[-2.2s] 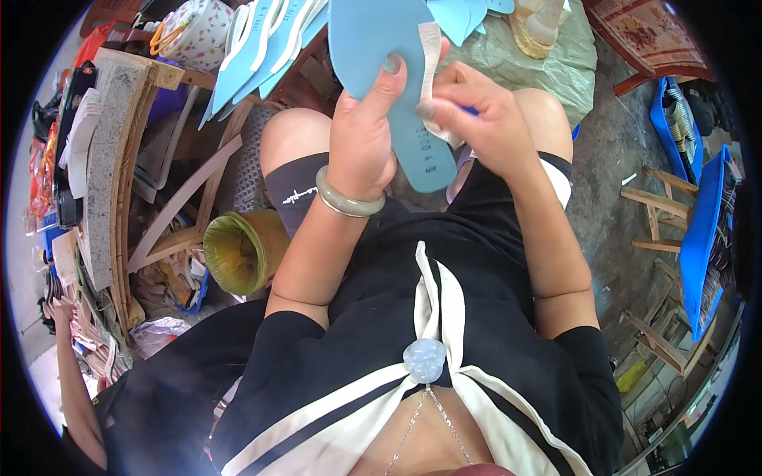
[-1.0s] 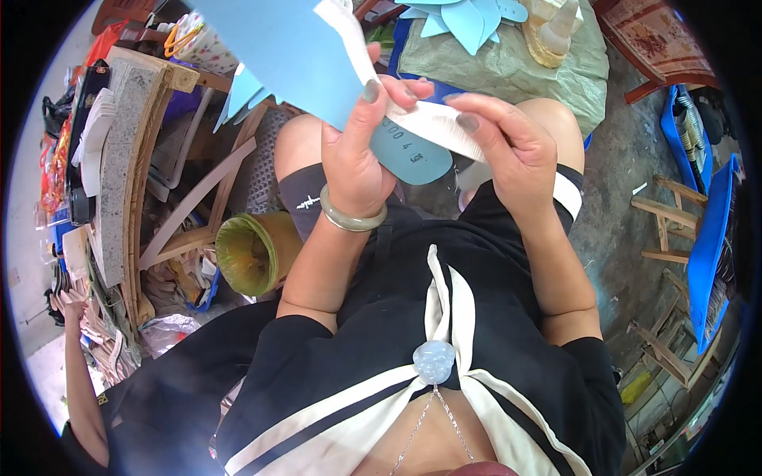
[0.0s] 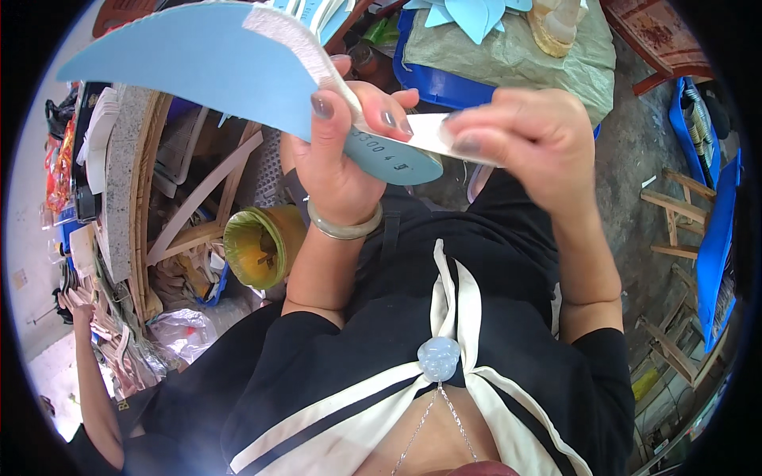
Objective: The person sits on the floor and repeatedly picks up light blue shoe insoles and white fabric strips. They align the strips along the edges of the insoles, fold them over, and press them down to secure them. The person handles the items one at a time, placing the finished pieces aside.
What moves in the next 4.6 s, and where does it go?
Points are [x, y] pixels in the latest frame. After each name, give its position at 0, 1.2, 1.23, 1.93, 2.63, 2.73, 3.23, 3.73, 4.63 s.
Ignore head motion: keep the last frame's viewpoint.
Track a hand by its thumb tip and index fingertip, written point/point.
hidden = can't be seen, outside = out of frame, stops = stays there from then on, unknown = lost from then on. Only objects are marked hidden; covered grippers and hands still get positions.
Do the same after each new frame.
light blue shoe insole: [276, 86] [368, 103] [371, 105] [386, 158] [427, 131] [422, 125] [405, 141] [395, 135] [401, 127]
white fabric strip: [423, 131] [432, 102] [439, 105] [478, 77] [405, 39] [378, 39] [338, 64] [306, 59] [298, 54]
left hand: [300, 105]/[338, 55] [423, 175]/[411, 136] [420, 161]/[415, 119] [460, 130]/[457, 112] [410, 66]/[432, 53] [389, 62]/[417, 42] [356, 98]/[405, 55] [357, 81]/[386, 80] [399, 92]/[419, 87]
right hand: [464, 141]/[459, 126] [467, 114]/[475, 97] [458, 116]/[468, 100] [515, 60]/[510, 36] [458, 51]/[445, 41] [451, 72]/[443, 56] [413, 121]/[412, 98] [437, 123]/[427, 107] [466, 109]/[453, 109]

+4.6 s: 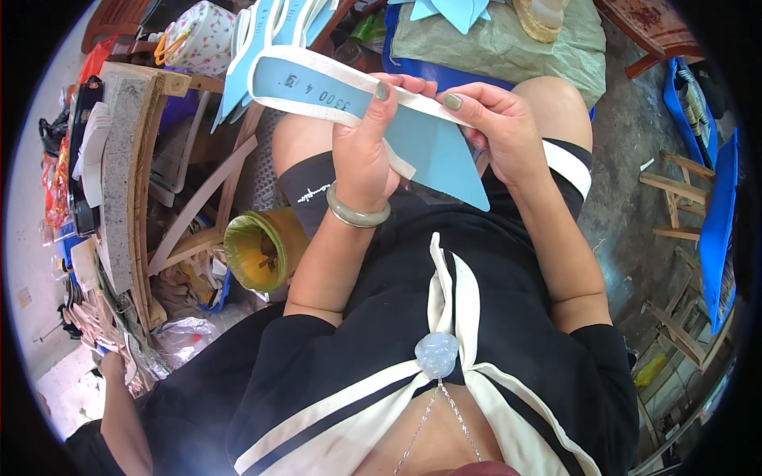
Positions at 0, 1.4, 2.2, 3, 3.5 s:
light blue shoe insole: [387, 121] [403, 112] [406, 111] [381, 164] [418, 142]
white fabric strip: [280, 57] [345, 68] [335, 53] [423, 94] [450, 58]
left hand: [382, 87]/[403, 80] [410, 75]/[420, 75] [409, 74]/[429, 81] [455, 123]/[442, 136] [420, 54]/[457, 100]
right hand: [452, 99]/[439, 100] [433, 104]/[420, 121] [434, 117]/[418, 133] [438, 76]/[426, 71] [444, 86]/[435, 46]

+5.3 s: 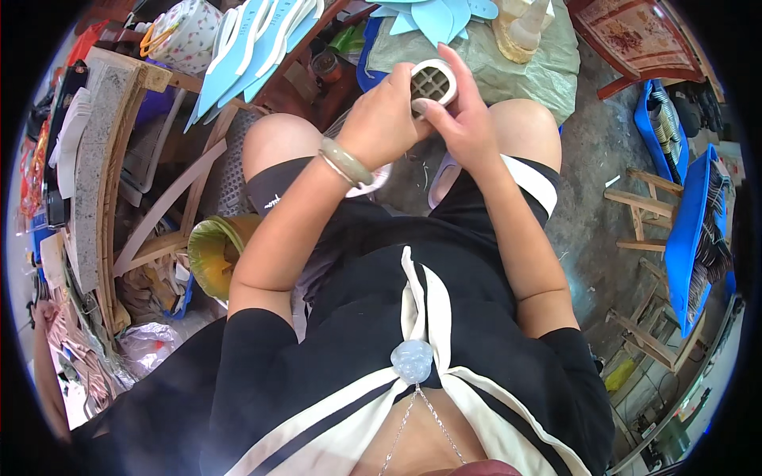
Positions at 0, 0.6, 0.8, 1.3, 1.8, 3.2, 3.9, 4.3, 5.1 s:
light blue shoe insole: [426, 89] [423, 118] [392, 76] [262, 46] [236, 57] stops
white fabric strip: [446, 69] [442, 42] [413, 36] [321, 32] [258, 40] stops
white fabric strip: [531, 178] [531, 178] [531, 178] [531, 178] [484, 156] [441, 41] [431, 44] [437, 45] [418, 14]
left hand: [437, 122]/[418, 76] [395, 155]/[430, 137] [361, 131]/[364, 91] [273, 57]/[261, 32] [447, 116]/[446, 103] outside outside outside outside
right hand: [429, 94]/[439, 54] [458, 57]/[454, 30] [441, 58]/[439, 35] [502, 147]/[499, 131] [495, 177]/[498, 162] [440, 53]/[441, 47] [434, 45]/[429, 41] [433, 44]/[430, 40] [422, 15]/[422, 17]

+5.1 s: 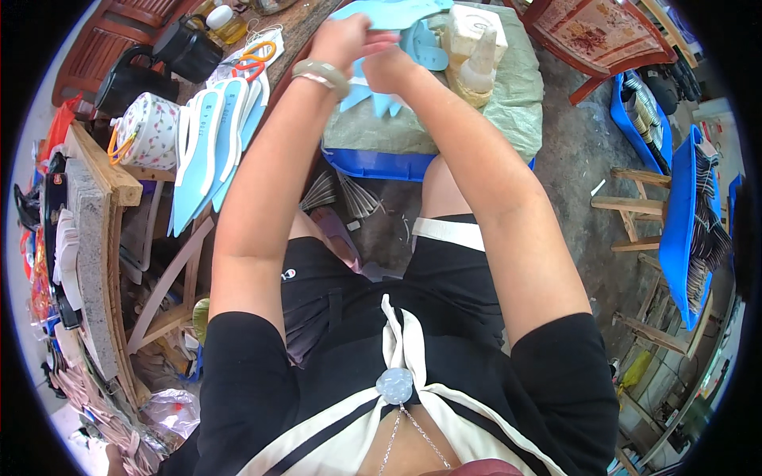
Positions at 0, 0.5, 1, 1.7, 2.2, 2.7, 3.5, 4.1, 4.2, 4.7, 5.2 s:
light blue shoe insole: [391, 12] [301, 24] [320, 226] [314, 238] [334, 217] [284, 220] [274, 230] [320, 209] [328, 219] [308, 219] [253, 218]
white fabric strip: [361, 83] [483, 85] [395, 222] [384, 239] [370, 257] [352, 214] [334, 217] [354, 226] [356, 239] [347, 247] [345, 234]
left hand: [362, 18]/[371, 23] outside [263, 183]/[273, 163] [261, 211]/[264, 184] [334, 205]/[311, 158] [250, 218]/[298, 152] [255, 227]/[307, 192] [301, 189]/[336, 167] [311, 190]/[347, 176] [293, 247]/[334, 196] [283, 227]/[288, 182]
right hand: [371, 74]/[372, 74] [484, 91]/[478, 72] [393, 187]/[384, 169] [368, 195]/[361, 185] [366, 204]/[365, 195] [347, 197]/[334, 176] [339, 229]/[330, 224] [340, 207]/[340, 208] [342, 196]/[345, 208] [324, 190]/[327, 189] [364, 226]/[352, 207]

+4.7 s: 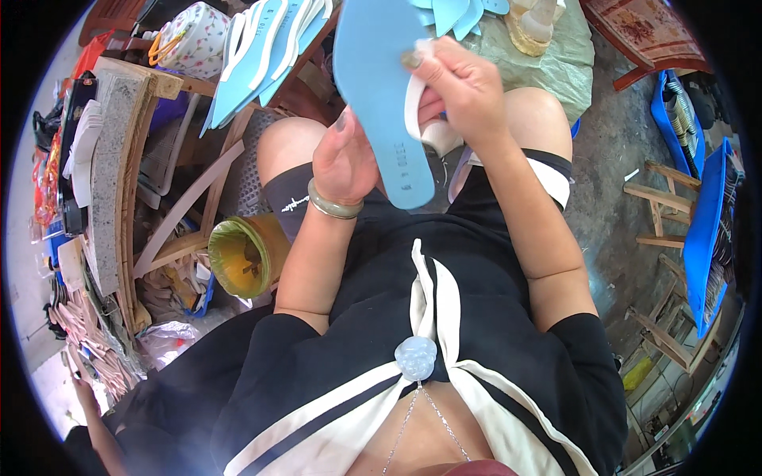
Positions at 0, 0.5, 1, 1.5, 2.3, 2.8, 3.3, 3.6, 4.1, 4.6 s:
light blue shoe insole: [383, 89] [322, 81] [282, 107] [255, 130] [411, 140] [404, 166] [409, 135] [387, 124] [386, 139] [383, 132]
white fabric strip: [417, 129] [416, 116] [399, 139] [383, 152] [435, 118] [449, 70] [387, 36] [334, 44] [316, 70] [296, 60]
left hand: [367, 105]/[410, 77] [358, 88]/[364, 57] [300, 103]/[321, 54] [270, 132]/[305, 66] [412, 153]/[411, 131] [448, 115]/[456, 104] [382, 63]/[416, 54] [319, 68]/[367, 36] [371, 98]/[388, 66] [381, 89]/[383, 67]
right hand: [407, 60]/[404, 69] [436, 112]/[424, 94] [432, 156]/[425, 140] [408, 165]/[400, 145] [451, 99]/[438, 96] [488, 65]/[481, 42] [445, 59]/[432, 44] [416, 107]/[412, 88] [398, 127]/[398, 105] [418, 117]/[412, 107]

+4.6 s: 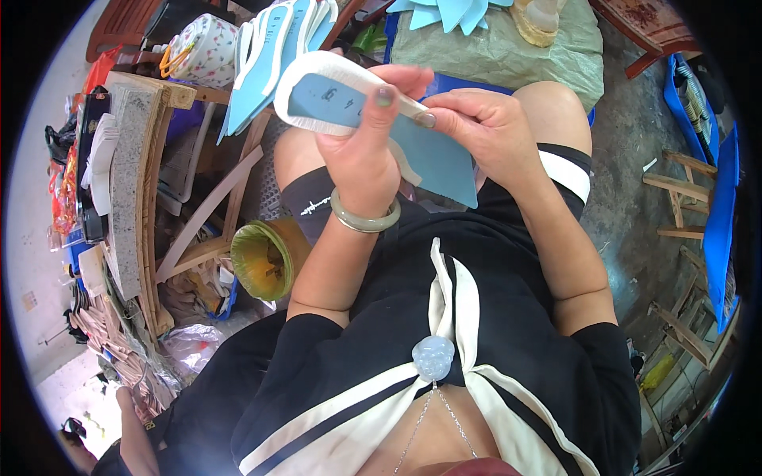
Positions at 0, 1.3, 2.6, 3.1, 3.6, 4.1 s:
light blue shoe insole: [393, 131] [382, 126] [386, 166] [410, 159] [427, 144] [406, 121]
white fabric strip: [304, 65] [275, 56] [444, 75] [452, 65] [448, 57] [449, 100]
left hand: [387, 88]/[389, 67] [375, 80]/[390, 76] [458, 105]/[452, 119] [469, 90]/[467, 112] [429, 61]/[454, 72] [428, 144]/[428, 118]
right hand: [428, 114]/[422, 105] [438, 127]/[432, 132] [465, 69]/[445, 70] [469, 67]/[446, 61] [454, 82]/[441, 60] [465, 112]/[442, 67]

